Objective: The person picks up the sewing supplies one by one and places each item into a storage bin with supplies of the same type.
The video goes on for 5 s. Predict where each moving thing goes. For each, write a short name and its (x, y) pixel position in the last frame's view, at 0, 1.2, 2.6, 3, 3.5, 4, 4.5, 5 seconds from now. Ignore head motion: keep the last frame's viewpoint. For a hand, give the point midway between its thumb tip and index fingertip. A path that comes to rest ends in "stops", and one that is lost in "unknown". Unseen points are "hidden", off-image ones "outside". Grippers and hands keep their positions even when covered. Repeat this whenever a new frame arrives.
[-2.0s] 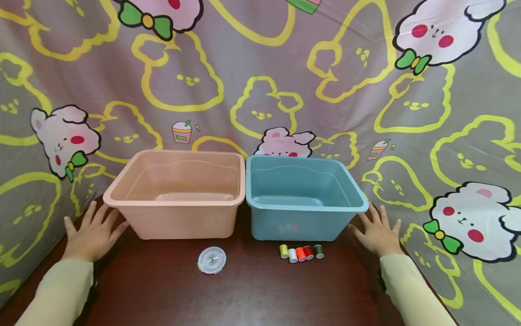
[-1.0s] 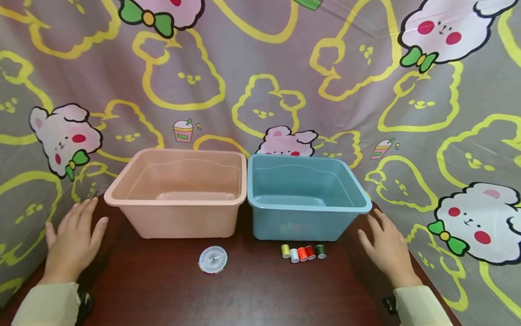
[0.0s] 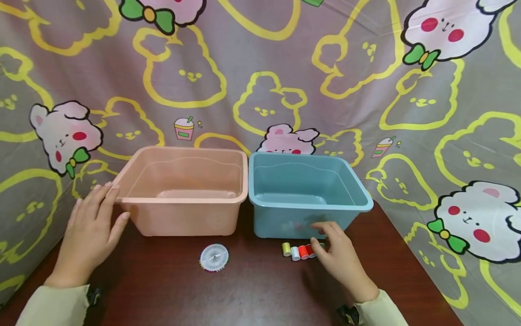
left hand: (121, 198) (168, 202) stops
right hand: (312, 234) (229, 254) (210, 258) (211, 262) (213, 262) (218, 254) (219, 256) (221, 251)

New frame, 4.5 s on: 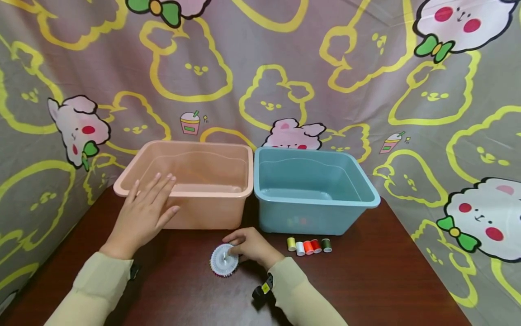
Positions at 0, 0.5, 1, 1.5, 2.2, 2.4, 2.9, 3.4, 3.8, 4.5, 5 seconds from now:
round white pin wheel: (225, 259) (224, 258) (225, 252) (225, 244) (226, 215) (223, 206) (219, 187) (208, 172) (202, 171) (204, 178) (208, 187)
right hand: (224, 250) (226, 246) (229, 240) (230, 230) (231, 200) (230, 192) (226, 175) (217, 162) (211, 162) (209, 169) (216, 180)

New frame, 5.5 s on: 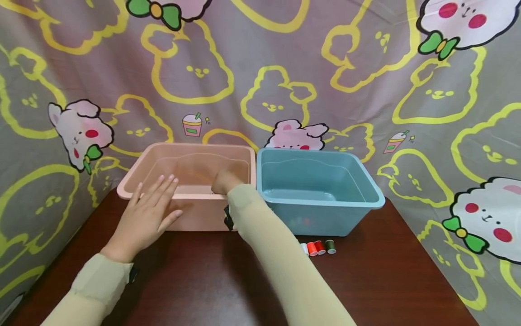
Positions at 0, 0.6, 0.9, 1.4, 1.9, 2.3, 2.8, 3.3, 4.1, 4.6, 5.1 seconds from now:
right hand: (216, 189) (217, 183) (211, 182) (206, 182) (211, 186) (222, 196) (241, 209) (267, 220) (290, 230) (292, 235) (297, 237)

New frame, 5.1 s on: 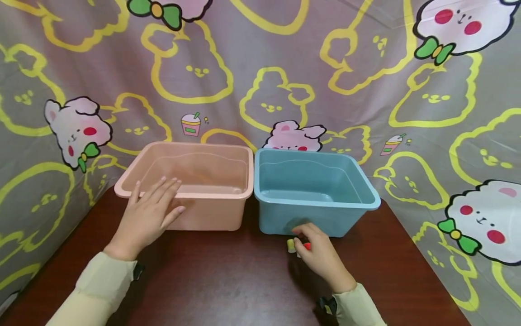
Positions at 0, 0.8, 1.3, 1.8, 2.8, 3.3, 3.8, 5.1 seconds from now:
yellow thread spool: (291, 245) (291, 245) (291, 245) (291, 244) (290, 244) (290, 241) (287, 239) (296, 225)
left hand: (182, 196) (245, 194) (269, 197) (271, 199) stops
right hand: (293, 237) (292, 239) (292, 242) (291, 244) (288, 245) (288, 244) (285, 241) (296, 227)

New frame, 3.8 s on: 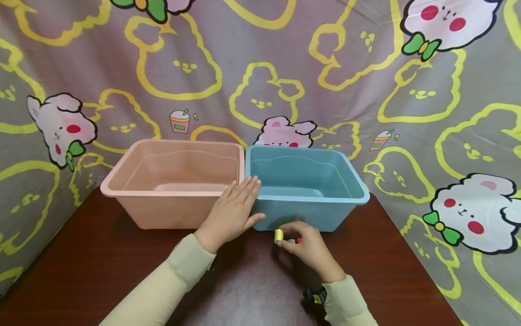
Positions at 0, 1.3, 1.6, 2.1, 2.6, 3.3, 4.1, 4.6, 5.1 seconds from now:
yellow thread spool: (278, 235) (287, 221) (287, 218) (291, 207) (294, 192) (290, 174) (280, 184) (280, 191) hidden
right hand: (277, 238) (287, 223) (288, 219) (293, 208) (296, 193) (290, 175) (280, 186) (280, 193) (280, 191)

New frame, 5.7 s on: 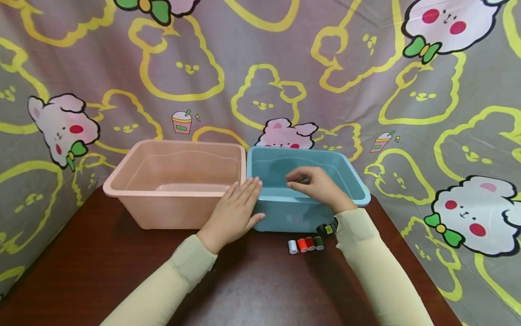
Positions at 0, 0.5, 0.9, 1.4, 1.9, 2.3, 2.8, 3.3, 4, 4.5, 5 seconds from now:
right hand: (286, 182) (294, 190) (296, 202) (294, 216) (289, 225) (287, 233) (287, 239) (288, 243) (286, 248) stops

